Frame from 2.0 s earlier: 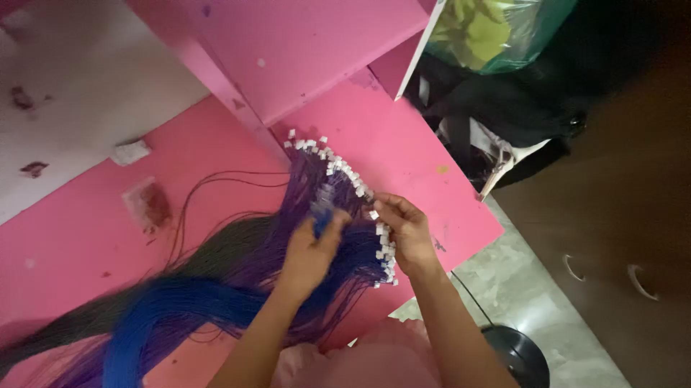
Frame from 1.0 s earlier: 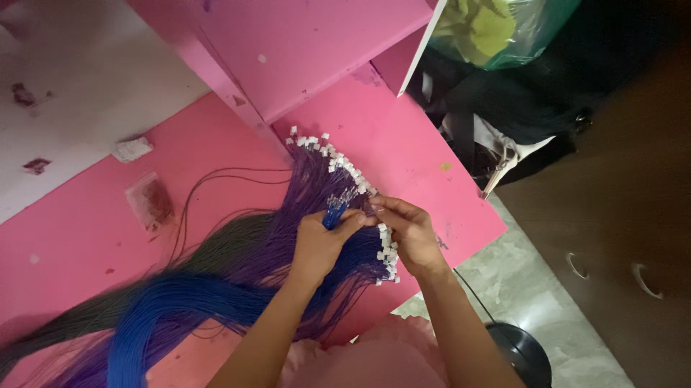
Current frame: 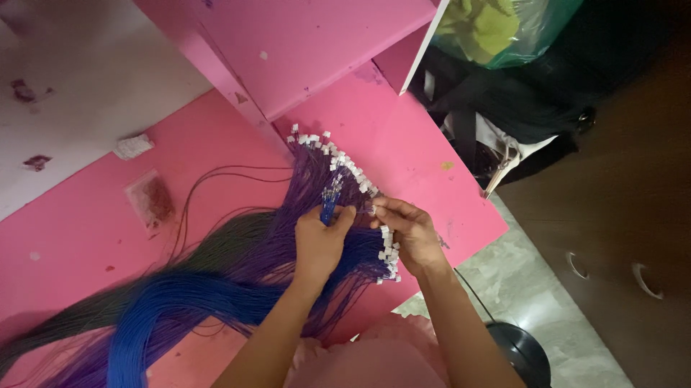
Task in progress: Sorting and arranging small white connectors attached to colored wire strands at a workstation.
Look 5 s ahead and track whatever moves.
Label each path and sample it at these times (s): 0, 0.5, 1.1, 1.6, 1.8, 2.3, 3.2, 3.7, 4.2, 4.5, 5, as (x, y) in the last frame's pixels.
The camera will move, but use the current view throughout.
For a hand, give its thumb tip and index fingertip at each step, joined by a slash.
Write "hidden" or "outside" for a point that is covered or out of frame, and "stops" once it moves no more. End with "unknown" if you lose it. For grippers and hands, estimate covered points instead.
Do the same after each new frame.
bundle of blue wires: (327, 211) (341, 214) (310, 198) (326, 203) (328, 207) (314, 194) (352, 192) (357, 190) (360, 200) (333, 182) (354, 194)
left hand: (350, 208)/(345, 215) (362, 209)/(355, 214) (325, 197)/(323, 193) (349, 207)/(348, 208) (354, 209)/(352, 207) (330, 204)/(328, 207) (374, 201)/(372, 203) (373, 201)/(368, 203) (380, 205)/(376, 214) (341, 180)/(349, 193) (374, 198)/(369, 198)
right hand: (380, 211)/(376, 202) (378, 213)/(372, 206) (362, 192)/(360, 181) (371, 202)/(366, 191) (373, 203)/(366, 194) (363, 197)/(356, 186) (402, 202)/(394, 194) (399, 207)/(391, 197) (399, 213)/(391, 204) (393, 217)/(387, 214) (392, 203)/(392, 197)

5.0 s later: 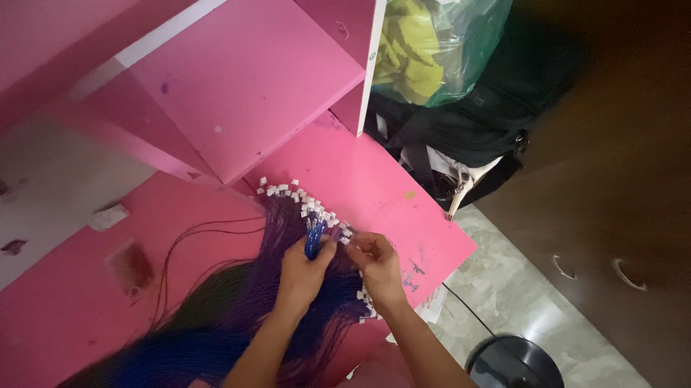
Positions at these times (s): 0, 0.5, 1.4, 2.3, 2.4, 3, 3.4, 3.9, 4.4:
bundle of blue wires: (313, 242) (319, 247) (324, 265) (325, 263) (326, 264) (329, 262) (327, 261) stops
left hand: (332, 244)/(329, 244) (337, 249)/(333, 248) (338, 268)/(335, 264) (339, 264)/(334, 264) (340, 263)/(335, 263) (342, 263)/(338, 264) (343, 262)/(341, 266) (344, 261)/(342, 265) (336, 253)/(335, 254)
right hand: (349, 247)/(350, 240) (356, 260)/(359, 236) (355, 251)/(349, 245) (358, 253)/(354, 245) (360, 254)/(352, 246) (359, 253)/(354, 248) (360, 254)/(356, 250) (358, 255)/(354, 252) (351, 250)/(348, 245)

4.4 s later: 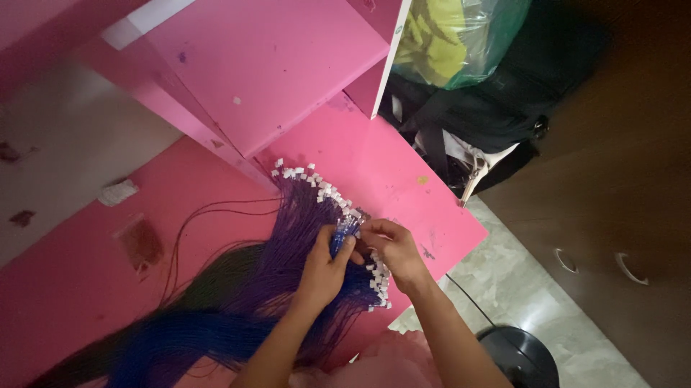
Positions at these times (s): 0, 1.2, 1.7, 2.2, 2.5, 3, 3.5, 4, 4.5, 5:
bundle of blue wires: (338, 240) (336, 246) (333, 244) (333, 245) (332, 247) (325, 234) (326, 243) (328, 248) stops
left hand: (349, 238)/(348, 238) (354, 244)/(349, 260) (350, 243)/(348, 257) (350, 240)/(348, 259) (349, 241)/(347, 256) (337, 231)/(340, 230) (344, 242)/(344, 245) (350, 248)/(348, 248) (348, 247)/(346, 248) (348, 253)/(343, 252)
right hand: (364, 235)/(361, 230) (372, 234)/(364, 231) (369, 236)/(363, 231) (366, 235)/(361, 231) (367, 237)/(361, 233) (376, 253)/(364, 238) (372, 250)/(362, 244) (367, 249)/(358, 243) (365, 251)/(357, 245) (372, 242)/(364, 238)

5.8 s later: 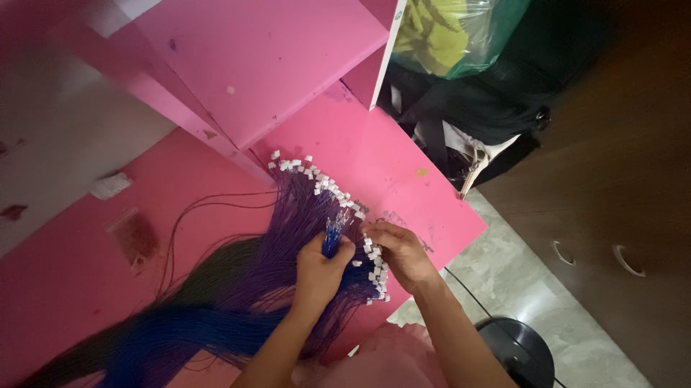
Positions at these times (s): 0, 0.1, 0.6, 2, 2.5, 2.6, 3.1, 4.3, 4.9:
right hand: (373, 236)/(364, 231) (375, 237)/(365, 231) (374, 234)/(366, 229) (373, 234)/(367, 228) (373, 231)/(362, 226) (370, 233)/(362, 226) (369, 238)/(362, 226) (368, 240)/(361, 228) (361, 229)/(359, 236)

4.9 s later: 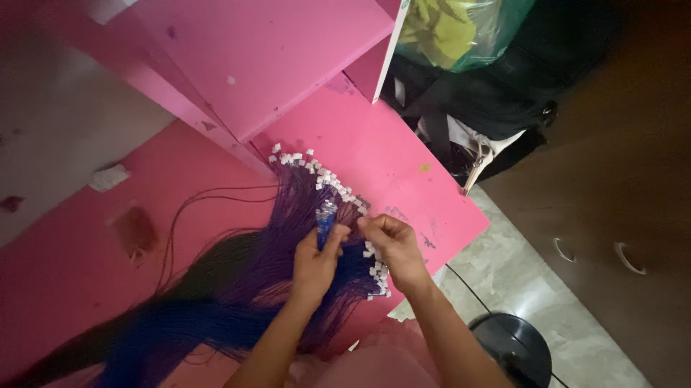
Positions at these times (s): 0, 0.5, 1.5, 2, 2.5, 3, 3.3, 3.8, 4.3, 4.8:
bundle of blue wires: (324, 230) (316, 207) (322, 223) (324, 222) (324, 222) (314, 212) (326, 220) (328, 220) (337, 227) (337, 228)
left hand: (343, 232)/(347, 237) (322, 208)/(321, 208) (346, 227)/(342, 228) (346, 228)/(345, 230) (348, 226)/(348, 228) (333, 208)/(335, 222) (337, 222)/(341, 220) (343, 227)/(342, 225) (353, 227)/(350, 223) (355, 226)/(347, 228)
right hand: (362, 225)/(361, 232) (363, 220)/(362, 213) (368, 222)/(360, 217) (367, 222)/(359, 217) (362, 220)/(356, 217) (366, 216)/(358, 217) (362, 216)/(361, 210) (365, 218)/(359, 208) (369, 220)/(360, 212) (369, 220)/(363, 214)

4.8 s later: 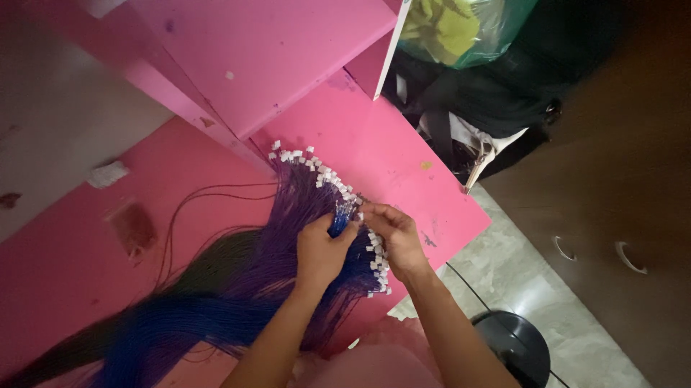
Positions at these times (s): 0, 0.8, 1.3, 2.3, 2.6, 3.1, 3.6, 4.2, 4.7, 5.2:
bundle of blue wires: (338, 224) (327, 220) (315, 220) (329, 223) (331, 224) (335, 228) (335, 226) (322, 221) (327, 219) (334, 216)
left hand: (356, 223)/(348, 224) (345, 220)/(341, 230) (330, 214)/(328, 217) (350, 229)/(345, 231) (352, 228)/(346, 230) (353, 229)/(347, 230) (349, 224)/(345, 229) (336, 215)/(331, 214) (349, 221)/(344, 222) (351, 217)/(347, 218)

